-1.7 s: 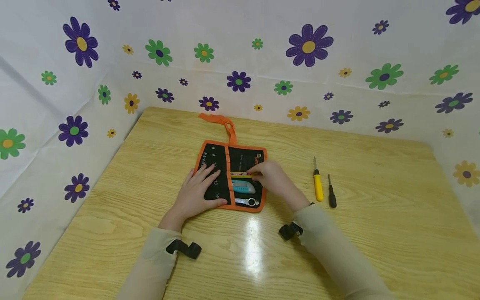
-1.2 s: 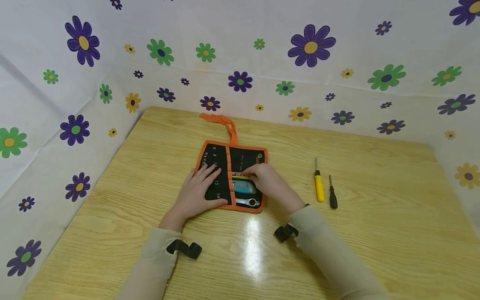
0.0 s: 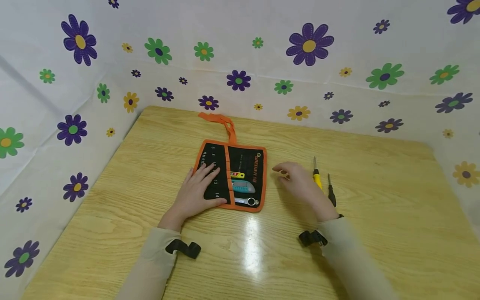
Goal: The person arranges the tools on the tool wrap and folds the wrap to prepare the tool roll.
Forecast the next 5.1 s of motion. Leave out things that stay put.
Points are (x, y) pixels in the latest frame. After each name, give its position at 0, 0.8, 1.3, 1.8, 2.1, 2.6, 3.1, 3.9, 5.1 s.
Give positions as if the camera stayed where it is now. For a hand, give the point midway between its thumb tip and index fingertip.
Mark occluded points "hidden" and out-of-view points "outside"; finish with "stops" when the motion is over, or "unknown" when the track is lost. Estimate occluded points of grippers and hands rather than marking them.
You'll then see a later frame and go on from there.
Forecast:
yellow-handled screwdriver: (317, 179) (317, 181) (314, 179) (300, 174) (289, 167) (264, 168) (254, 167) (251, 165) (242, 166)
right hand: (276, 173) (316, 176) (311, 181) (300, 175) (289, 169) (268, 170) (258, 169) (254, 166) (255, 165)

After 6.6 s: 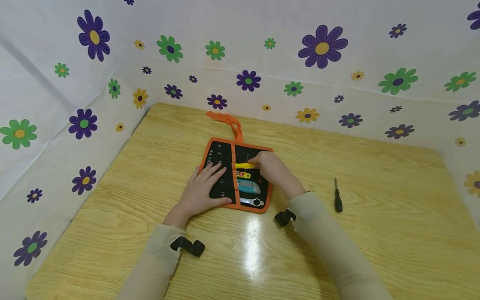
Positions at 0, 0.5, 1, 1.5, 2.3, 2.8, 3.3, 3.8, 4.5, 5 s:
small black screwdriver: (337, 197) (337, 197) (337, 197) (337, 197) (339, 201) (335, 195) (309, 177) (267, 166) (248, 161) (240, 159)
right hand: (253, 163) (250, 166) (241, 166) (250, 165) (328, 184) (331, 195) (309, 179) (268, 168) (249, 162) (241, 160)

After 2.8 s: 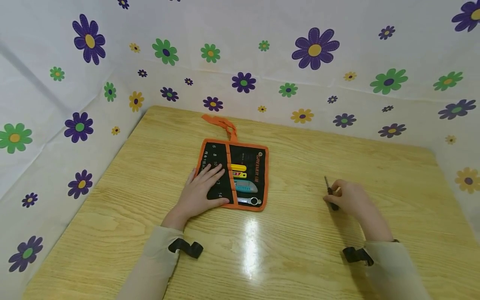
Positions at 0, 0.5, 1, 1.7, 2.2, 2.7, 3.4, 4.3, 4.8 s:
small black screwdriver: (331, 193) (304, 177) (263, 167) (245, 161) (237, 160) stops
right hand: (327, 194) (305, 178) (264, 168) (246, 163) (238, 161) (246, 160) (244, 159) (237, 165) (234, 198)

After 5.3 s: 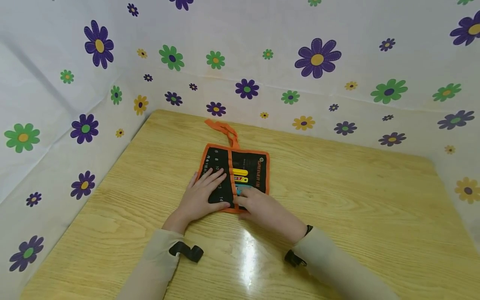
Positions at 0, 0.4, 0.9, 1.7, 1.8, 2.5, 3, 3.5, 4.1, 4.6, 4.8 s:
black tool wrap with orange trim: (233, 178) (232, 177) (232, 173) (233, 171) (232, 171) (232, 171) (234, 170) (235, 172) (238, 175) (239, 169) (240, 167)
right hand: (237, 209) (240, 200) (243, 180) (245, 186) (246, 185) (246, 172) (248, 175) (251, 173) (252, 176) (254, 167) (253, 168)

